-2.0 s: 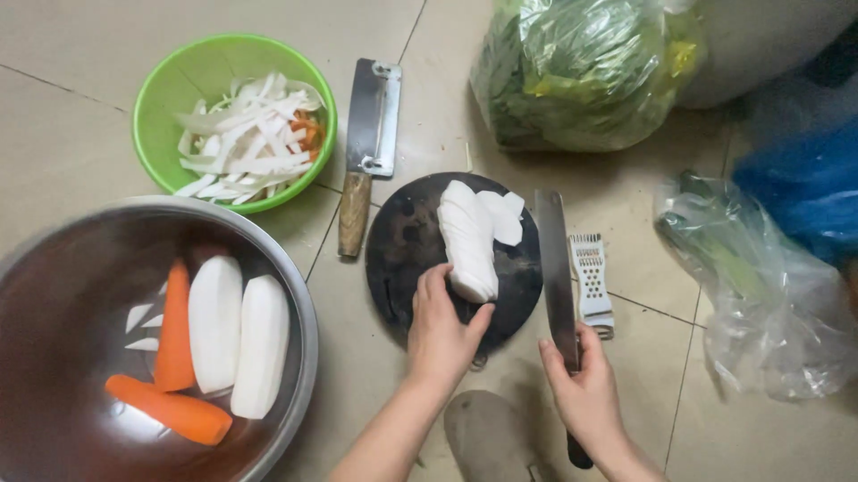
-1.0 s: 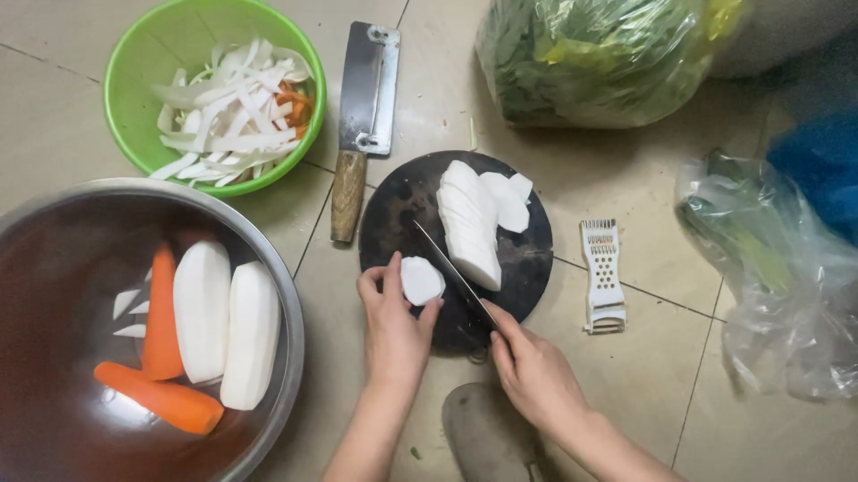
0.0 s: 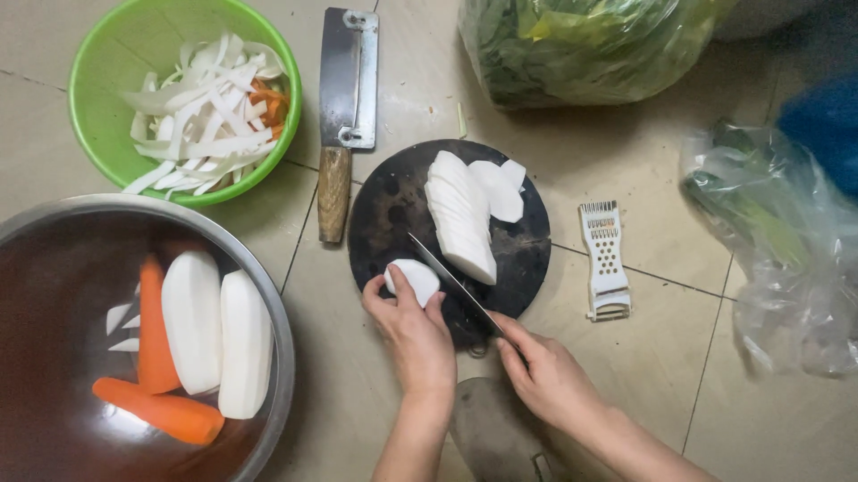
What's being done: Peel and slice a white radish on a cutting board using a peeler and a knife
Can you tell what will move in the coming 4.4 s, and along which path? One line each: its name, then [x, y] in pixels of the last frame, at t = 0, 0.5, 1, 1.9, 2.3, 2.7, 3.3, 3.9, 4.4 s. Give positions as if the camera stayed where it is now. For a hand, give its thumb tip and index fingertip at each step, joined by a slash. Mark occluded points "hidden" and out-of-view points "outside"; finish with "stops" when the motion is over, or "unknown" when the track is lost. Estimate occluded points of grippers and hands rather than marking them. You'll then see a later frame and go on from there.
black-handled kitchen knife: [480, 311] [478, 315] [479, 305] [487, 303] [482, 311] [463, 302] [465, 299] [470, 313] [465, 313]
left hand: [435, 296]/[393, 267] [429, 301]/[388, 274] [432, 288]/[398, 254] [433, 291]/[396, 254] [435, 295]/[399, 254] [427, 284]/[422, 268] stops
right hand: [506, 349]/[486, 315] [506, 351]/[485, 317] [515, 343]/[493, 306] [513, 337]/[488, 304] [505, 348]/[498, 321] [492, 342]/[483, 303] [490, 331]/[492, 319] [498, 348]/[499, 341] [490, 346]/[493, 332]

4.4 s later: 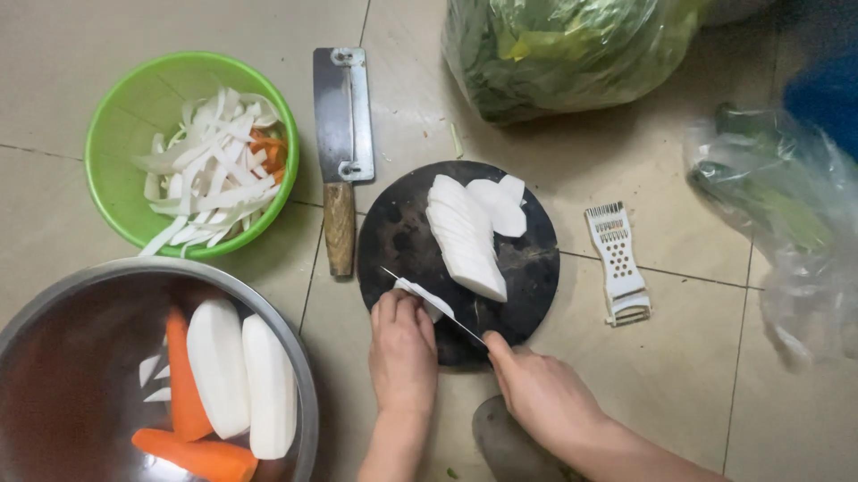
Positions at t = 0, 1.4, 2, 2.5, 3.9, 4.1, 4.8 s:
black-handled kitchen knife: [469, 333] [468, 334] [460, 333] [498, 339] [479, 325] [570, 294] [561, 299]
small round white radish slice: [421, 300] [436, 298] [437, 302] [464, 298] [152, 381] stops
left hand: [422, 314]/[420, 299] [417, 324]/[414, 312] [415, 328]/[410, 317] [418, 322]/[415, 308] [278, 400]/[258, 350] [436, 351]/[436, 315] [466, 284]/[477, 253]
right hand: [497, 365]/[499, 350] [491, 365]/[497, 353] [477, 360]/[481, 347] [527, 379]/[512, 329] [494, 373]/[491, 324] [559, 328]/[572, 285] [562, 326]/[559, 287]

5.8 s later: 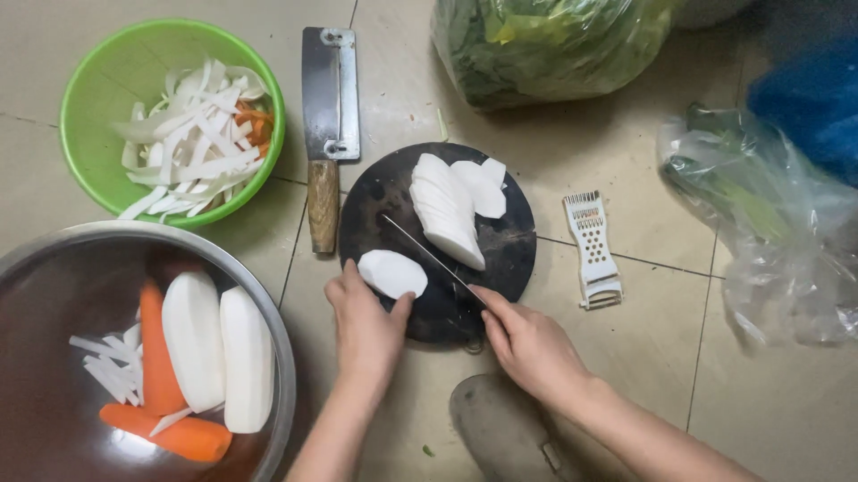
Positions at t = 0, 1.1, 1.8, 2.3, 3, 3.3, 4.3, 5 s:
black-handled kitchen knife: [466, 285] [466, 307] [460, 311] [455, 297] [454, 304] [463, 318] [459, 320] [454, 316]
oval white radish slice: [393, 273] [414, 268] [417, 268] [414, 268] [415, 272] [419, 275] [422, 282] [415, 278]
left hand: [406, 299]/[346, 264] [417, 283]/[411, 260] [414, 281]/[406, 261] [411, 285]/[404, 263] [407, 286]/[400, 263] [405, 287]/[397, 260] [404, 287]/[393, 261] [401, 292]/[393, 272]
right hand: [490, 319]/[477, 288] [489, 346]/[484, 311] [483, 350]/[481, 325] [471, 329]/[474, 318] [468, 333]/[472, 320] [479, 351]/[484, 348] [476, 352]/[481, 354] [470, 348]/[474, 339]

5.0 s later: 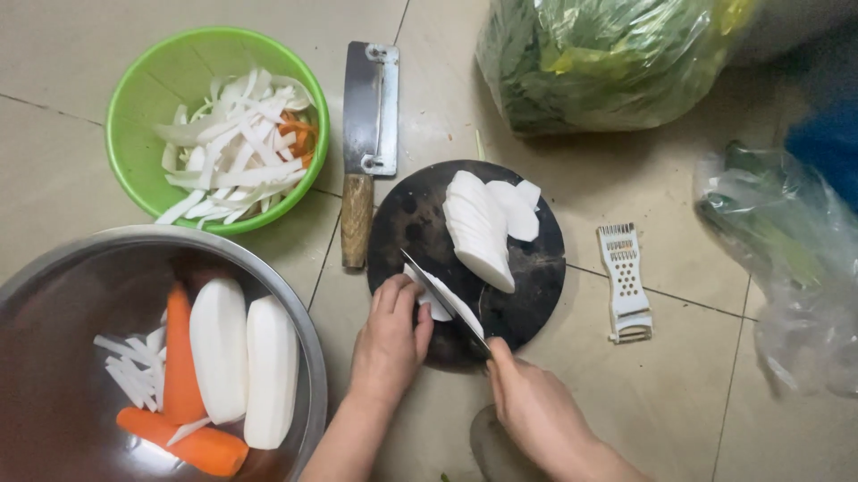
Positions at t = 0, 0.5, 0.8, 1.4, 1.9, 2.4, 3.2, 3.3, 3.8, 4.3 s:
black-handled kitchen knife: [477, 337] [477, 345] [462, 323] [471, 346] [458, 332] [533, 316] [487, 312] [449, 312] [293, 367] [421, 354]
oval white radish slice: [441, 297] [446, 307] [438, 296] [443, 299] [439, 297] [489, 275] [422, 257] [380, 261] [241, 336] [141, 354]
left hand: [426, 310]/[419, 289] [426, 309]/[417, 288] [425, 310]/[418, 291] [418, 312]/[415, 298] [416, 314]/[414, 301] [433, 293]/[411, 274] [411, 328]/[397, 297] [311, 362]/[267, 330] [297, 380]/[286, 322] [184, 351]/[131, 345]
right hand: [492, 373]/[496, 363] [496, 385]/[501, 377] [472, 357]/[480, 336] [485, 384]/[490, 368] [472, 366]/[476, 352] [551, 361]/[549, 316] [503, 357]/[507, 297] [470, 361]/[468, 293] [340, 409]/[314, 361] [443, 402]/[440, 357]

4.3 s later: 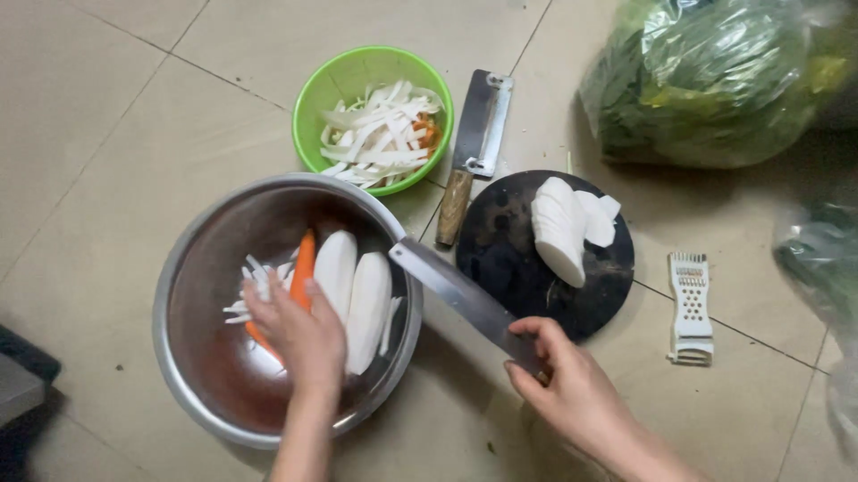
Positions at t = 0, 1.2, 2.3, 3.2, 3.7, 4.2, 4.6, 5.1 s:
black-handled kitchen knife: [499, 328] [625, 320] [627, 333] [605, 319] [596, 309] [562, 307] [555, 315] [544, 311]
oval white radish slice: [265, 291] [255, 311] stops
small stack of white radish slices: hidden [556, 263] [529, 278] [532, 286] [515, 279] [516, 276] stops
left hand: [312, 284]/[274, 273] [562, 261]/[530, 245] [520, 281]/[504, 268] [551, 318]/[534, 257] [541, 311]/[514, 237] [518, 290]/[512, 270] [516, 293]/[507, 278] [518, 291]/[510, 270]
right hand: [514, 371]/[515, 334] [646, 355]/[632, 336] [645, 369]/[635, 352] [624, 351]/[610, 329] [614, 336]/[599, 318] [590, 345]/[582, 314] [579, 354]/[576, 319] [570, 345]/[564, 329]

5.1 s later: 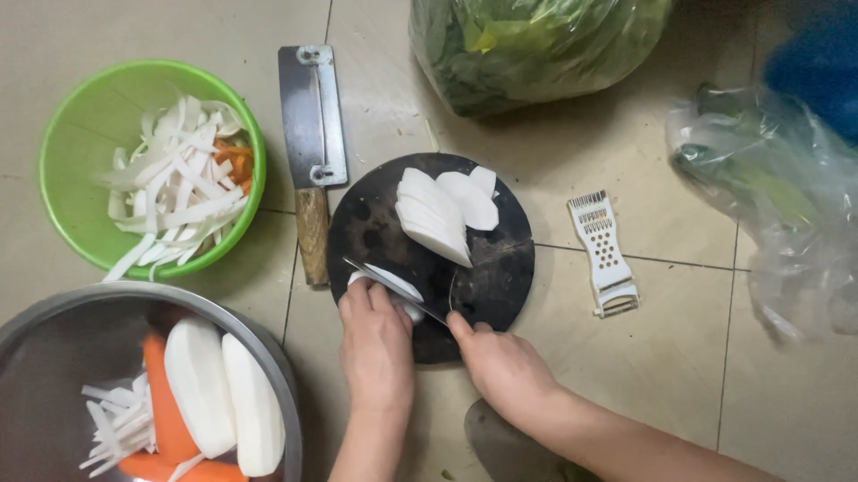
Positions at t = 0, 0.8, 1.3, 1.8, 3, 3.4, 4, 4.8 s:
black-handled kitchen knife: [437, 319] [429, 319] [448, 340] [437, 329] [439, 342] [442, 336] [435, 345] [441, 331]
small stack of white radish slices: [387, 292] [384, 296] [389, 303] [385, 305] [391, 307] [392, 307] [392, 309] [393, 295]
left hand: [396, 314]/[381, 293] [392, 321]/[376, 294] [388, 325]/[373, 298] [388, 327]/[373, 310] [374, 322]/[368, 306] [380, 325]/[372, 307] [363, 316]/[362, 313] [364, 324]/[361, 320]
right hand: [470, 348]/[464, 330] [460, 348]/[457, 332] [472, 375]/[474, 352] [454, 359]/[459, 347] [457, 375]/[457, 352] [451, 364]/[456, 342] [452, 377]/[458, 364] [457, 363]/[462, 348]

